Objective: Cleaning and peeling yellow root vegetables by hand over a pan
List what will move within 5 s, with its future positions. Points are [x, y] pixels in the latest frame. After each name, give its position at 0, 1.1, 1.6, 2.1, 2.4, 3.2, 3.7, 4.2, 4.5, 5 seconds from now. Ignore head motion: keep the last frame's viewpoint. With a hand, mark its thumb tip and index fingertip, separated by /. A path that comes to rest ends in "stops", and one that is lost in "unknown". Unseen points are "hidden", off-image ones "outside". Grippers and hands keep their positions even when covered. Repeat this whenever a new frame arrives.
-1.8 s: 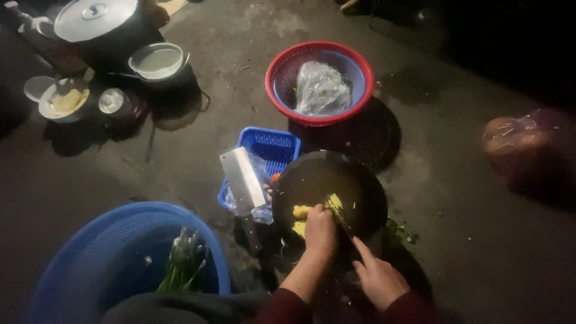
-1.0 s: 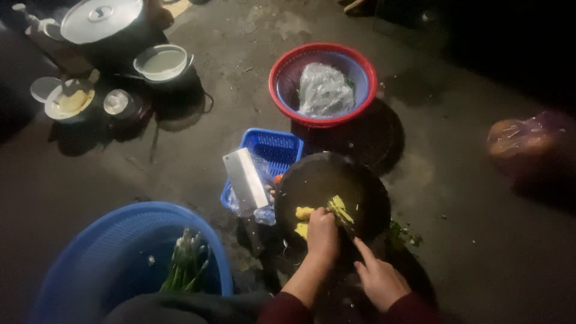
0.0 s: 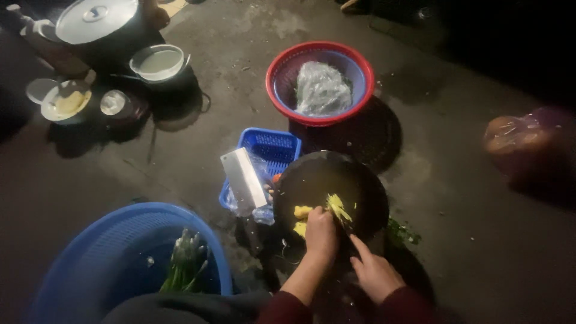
right hand: [356, 264]/[354, 239] [356, 263]/[356, 241] [355, 262]/[355, 238] [355, 262]/[354, 240] [349, 254]/[349, 233] [360, 263]/[360, 243] [362, 265]/[362, 244] [359, 266]/[360, 247] stops

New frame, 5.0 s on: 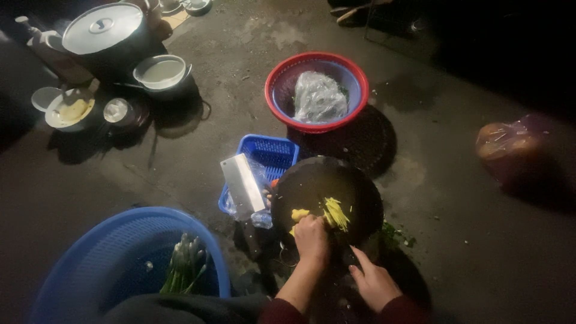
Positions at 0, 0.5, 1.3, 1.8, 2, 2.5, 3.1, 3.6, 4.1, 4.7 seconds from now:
dark-bladed kitchen knife: [340, 237] [340, 236] [336, 233] [336, 229] [336, 230] [336, 229] [334, 226] [341, 233] [340, 233] [334, 229]
right hand: [354, 271]/[354, 250] [356, 269]/[355, 250] [353, 272]/[352, 248] [351, 267]/[351, 244] [352, 267]/[351, 244] [351, 266]/[352, 243] [347, 259]/[348, 238] [358, 268]/[357, 247] [357, 270]/[356, 248] [348, 262]/[349, 241]

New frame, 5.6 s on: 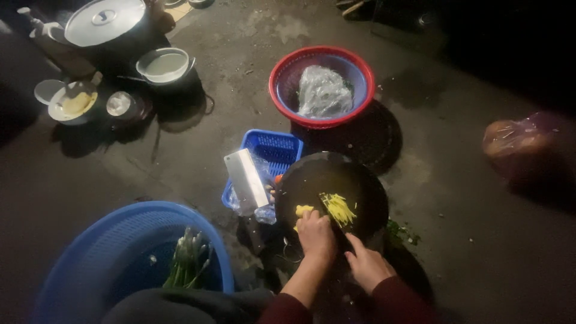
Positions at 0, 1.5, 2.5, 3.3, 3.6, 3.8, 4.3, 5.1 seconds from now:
dark-bladed kitchen knife: [337, 224] [338, 231] [340, 227] [340, 227] [349, 224] [348, 225] [345, 225] [341, 227]
left hand: [325, 222]/[326, 225] [325, 220]/[325, 223] [303, 229]/[292, 222] [319, 229]/[315, 219] [314, 228]/[310, 228] [312, 223]/[308, 219] [298, 224]/[293, 220] [314, 223]/[305, 219]
right hand: [349, 257]/[351, 237] [352, 269]/[352, 246] [353, 266]/[358, 253] [351, 267]/[355, 251] [358, 260]/[362, 245] [357, 262]/[360, 247] [356, 264]/[357, 247] [354, 267]/[355, 249]

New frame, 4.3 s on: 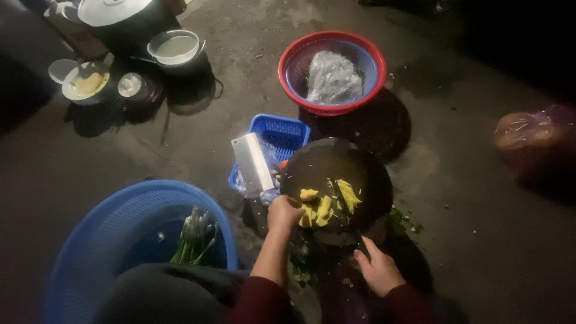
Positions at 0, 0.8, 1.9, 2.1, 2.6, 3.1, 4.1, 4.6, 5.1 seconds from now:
dark-bladed kitchen knife: [349, 216] [344, 218] [345, 214] [354, 217] [343, 224] [342, 224] stops
left hand: [301, 213]/[297, 209] [318, 213]/[309, 209] [330, 207]/[327, 208] [322, 210]/[318, 206] [325, 214]/[325, 212] [323, 212]/[326, 204] [326, 207]/[323, 209] stops
right hand: [358, 255]/[359, 239] [356, 258]/[358, 241] [357, 260]/[357, 243] [361, 254]/[368, 240] [354, 263]/[357, 247] [353, 262]/[356, 246] [351, 267]/[354, 248] [351, 264]/[355, 244] [349, 258]/[349, 239]

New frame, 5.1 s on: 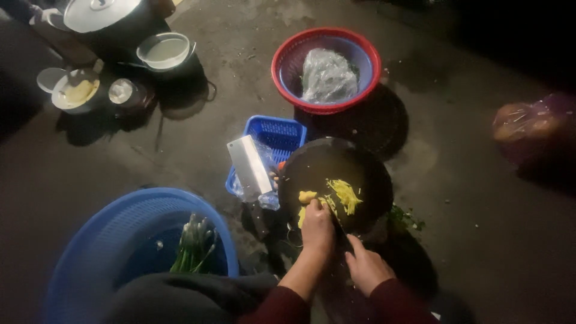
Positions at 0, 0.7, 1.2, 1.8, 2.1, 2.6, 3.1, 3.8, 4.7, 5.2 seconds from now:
right hand: [349, 258]/[350, 239] [350, 266]/[353, 245] [350, 267]/[352, 246] [355, 257]/[357, 242] [360, 255]/[359, 242] [361, 257]/[366, 244] [366, 263]/[368, 245] [367, 265]/[366, 244] [365, 256]/[363, 238] [365, 258]/[361, 241]

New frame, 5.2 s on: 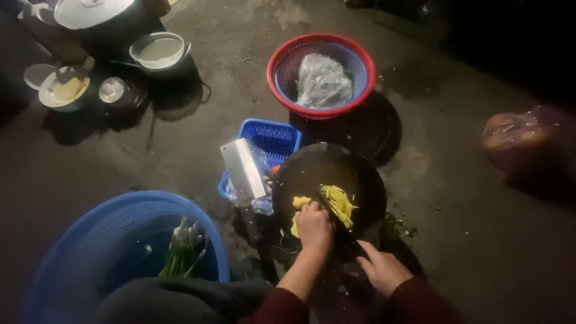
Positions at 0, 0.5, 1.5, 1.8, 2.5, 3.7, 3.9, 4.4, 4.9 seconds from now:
dark-bladed kitchen knife: [340, 226] [343, 229] [347, 224] [342, 227] [343, 230] [350, 229] [348, 231] [345, 239] [344, 243]
right hand: [362, 262]/[359, 245] [364, 266]/[362, 248] [363, 264]/[365, 249] [360, 268]/[361, 251] [364, 268]/[363, 250] [369, 270]/[370, 253] [367, 273]/[370, 259] [364, 279]/[365, 261] [361, 281]/[363, 261]

